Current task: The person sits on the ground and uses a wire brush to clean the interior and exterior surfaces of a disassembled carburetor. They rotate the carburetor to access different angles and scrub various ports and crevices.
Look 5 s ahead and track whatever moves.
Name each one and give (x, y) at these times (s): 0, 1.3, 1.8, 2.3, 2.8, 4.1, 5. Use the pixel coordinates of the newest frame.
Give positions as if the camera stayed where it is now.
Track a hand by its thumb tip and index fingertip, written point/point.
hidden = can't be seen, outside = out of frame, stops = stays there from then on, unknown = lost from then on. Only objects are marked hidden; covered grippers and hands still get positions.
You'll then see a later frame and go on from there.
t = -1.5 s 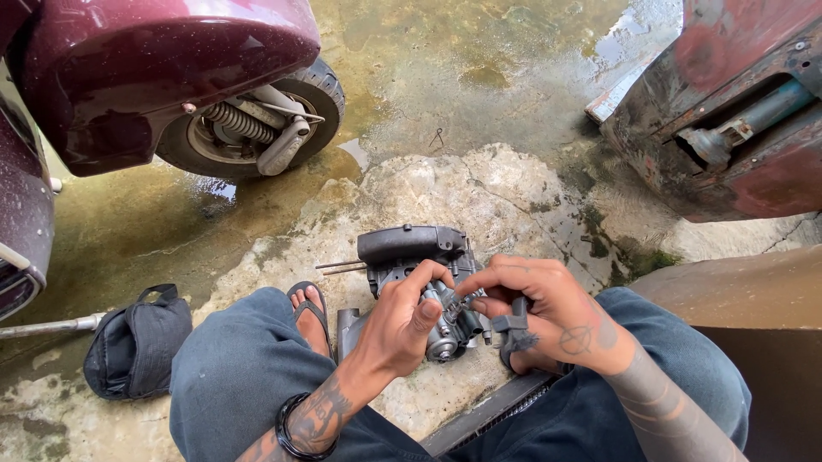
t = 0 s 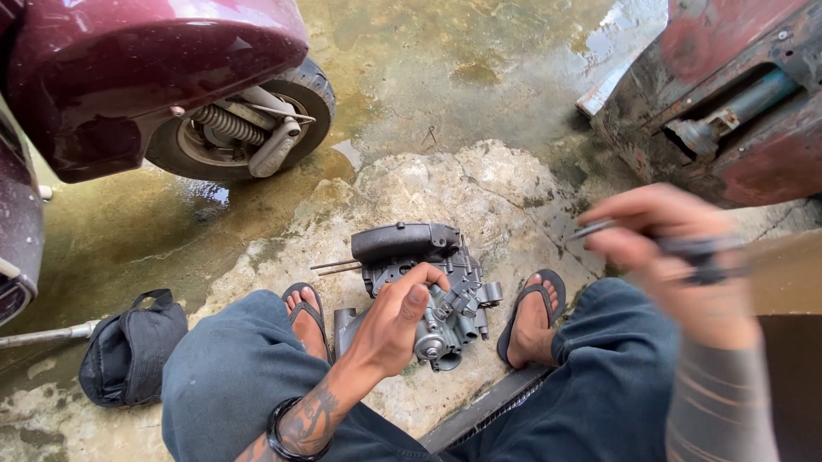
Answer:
grey metal carburetor: (441, 327) (322, 284) (316, 280) (320, 284) (398, 272) (426, 296) (442, 299)
black-handled wire brush: (687, 254) (435, 325) (413, 349) (420, 347) (601, 205) (484, 242) (478, 299)
left hand: (419, 290)/(447, 300) (263, 251)/(330, 251) (258, 249)/(324, 247) (268, 254)/(327, 252) (366, 243)/(400, 236) (399, 249)/(437, 249) (425, 258)/(458, 256)
right hand: (594, 232)/(590, 217) (449, 323)/(441, 312) (422, 359)/(424, 358) (419, 355)/(429, 347) (613, 217)/(592, 226) (453, 250)/(507, 235) (448, 320)/(490, 286)

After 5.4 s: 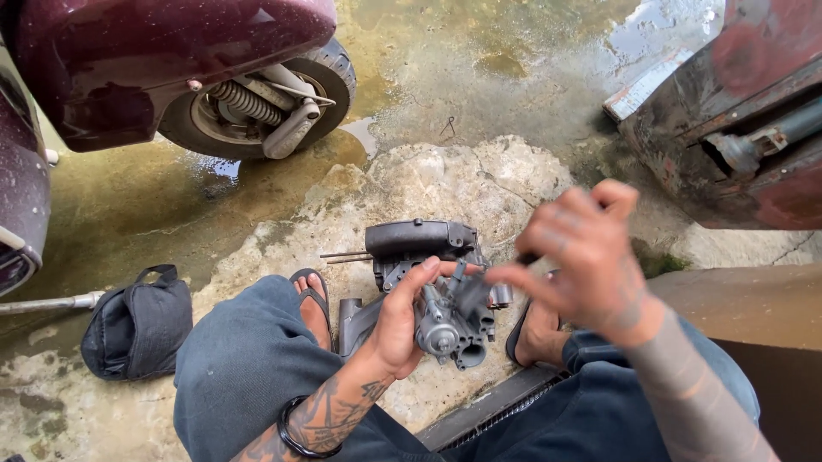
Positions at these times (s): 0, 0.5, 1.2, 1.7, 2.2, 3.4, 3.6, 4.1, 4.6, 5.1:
grey metal carburetor: (451, 321) (447, 320) (449, 312) (450, 311) (446, 304) (445, 284) (442, 264) (463, 273) (518, 292) (508, 299)
black-handled wire brush: (514, 268) (522, 267) (506, 260) (494, 287) (501, 267) (513, 236) (508, 207) (536, 226) (608, 269) (608, 276)
left hand: (434, 260)/(476, 270) (426, 263)/(460, 264) (422, 262)/(455, 252) (422, 263)/(463, 254) (410, 260)/(445, 246) (415, 240)/(446, 232) (406, 227)/(438, 216) (436, 232)/(461, 225) (496, 246)/(523, 241) (484, 254)/(513, 246)
right hand: (480, 282)/(529, 258) (481, 284)/(534, 262) (498, 254)/(533, 278) (486, 297)/(487, 282) (491, 284)/(497, 270) (483, 249)/(489, 241) (485, 218)/(484, 206) (508, 233)/(509, 219) (587, 269)/(584, 257) (574, 271)/(573, 261)

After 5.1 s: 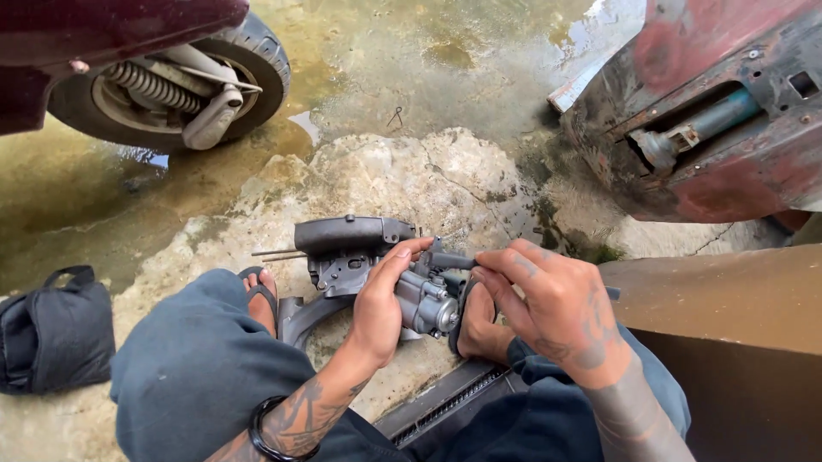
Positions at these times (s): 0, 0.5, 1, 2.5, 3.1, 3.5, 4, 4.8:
grey metal carburetor: (428, 298) (368, 309) (363, 311) (384, 303) (378, 301) (379, 302) (367, 297) (373, 303)
black-handled wire brush: (514, 275) (444, 257) (422, 255) (442, 237) (454, 228) (454, 234) (451, 237) (453, 245)
left hand: (402, 252)/(435, 243) (335, 273)/(367, 256) (326, 268)/(363, 250) (349, 260)/(382, 248) (345, 257)/(390, 248) (342, 260)/(377, 244) (327, 256)/(359, 232) (336, 260)/(369, 235)
right hand: (482, 270)/(482, 260) (408, 263)/(406, 255) (380, 266)/(383, 257) (409, 243)/(411, 237) (417, 231)/(421, 228) (421, 245)/(426, 235) (413, 241)/(416, 237) (415, 256)/(412, 247)

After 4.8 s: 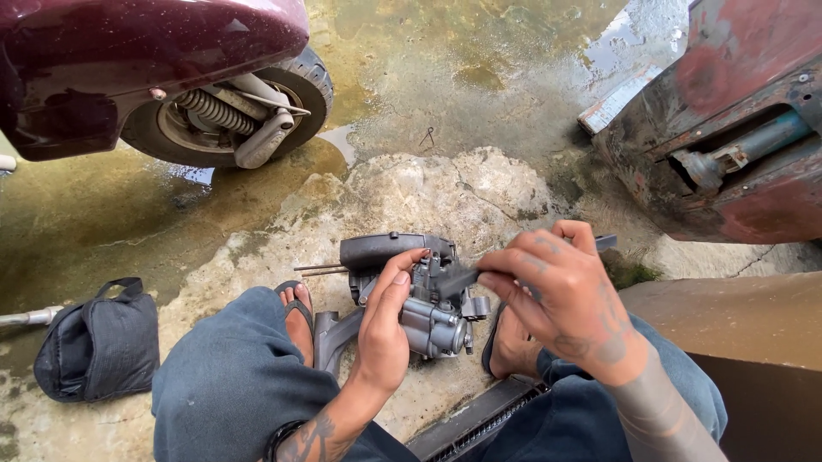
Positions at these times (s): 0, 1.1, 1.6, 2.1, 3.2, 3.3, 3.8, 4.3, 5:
black-handled wire brush: (520, 264) (524, 249) (513, 266) (514, 272) (509, 261) (505, 272) (530, 243) (514, 265) (531, 260)
left hand: (399, 276)/(427, 254) (396, 277)/(430, 255) (400, 278)/(433, 259) (422, 278)/(438, 262) (402, 278)/(426, 264) (413, 283)/(438, 271) (397, 283)/(437, 266) (410, 286)/(449, 274) (399, 280)/(436, 266)
right hand: (482, 274)/(479, 266) (495, 263)/(497, 247) (478, 280)/(477, 263) (478, 287)/(477, 273) (478, 284)/(474, 266) (481, 296)/(472, 278) (494, 258)/(492, 245) (484, 285)/(475, 266) (490, 277)/(490, 257)

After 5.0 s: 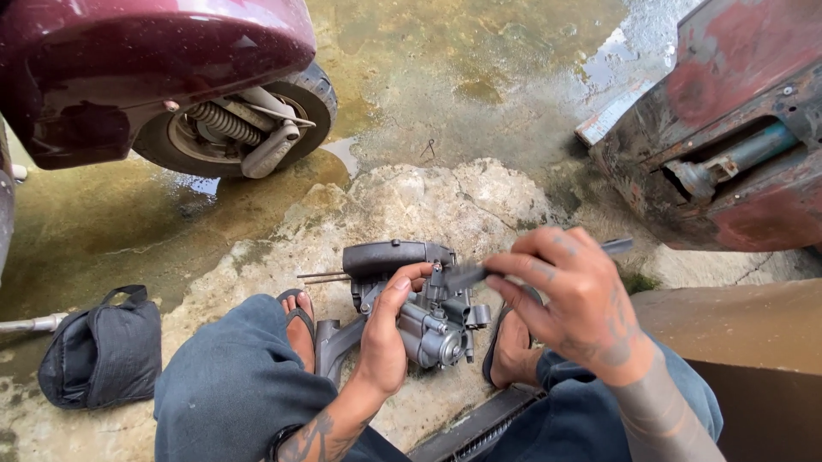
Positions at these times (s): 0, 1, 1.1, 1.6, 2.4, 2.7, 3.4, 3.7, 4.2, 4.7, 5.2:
black-handled wire brush: (527, 262) (521, 269) stops
right hand: (488, 278)/(487, 259) (477, 276)/(477, 267) (476, 279)/(474, 270) (477, 276)/(477, 268) (470, 284)/(468, 276) (470, 279)/(471, 271) stops

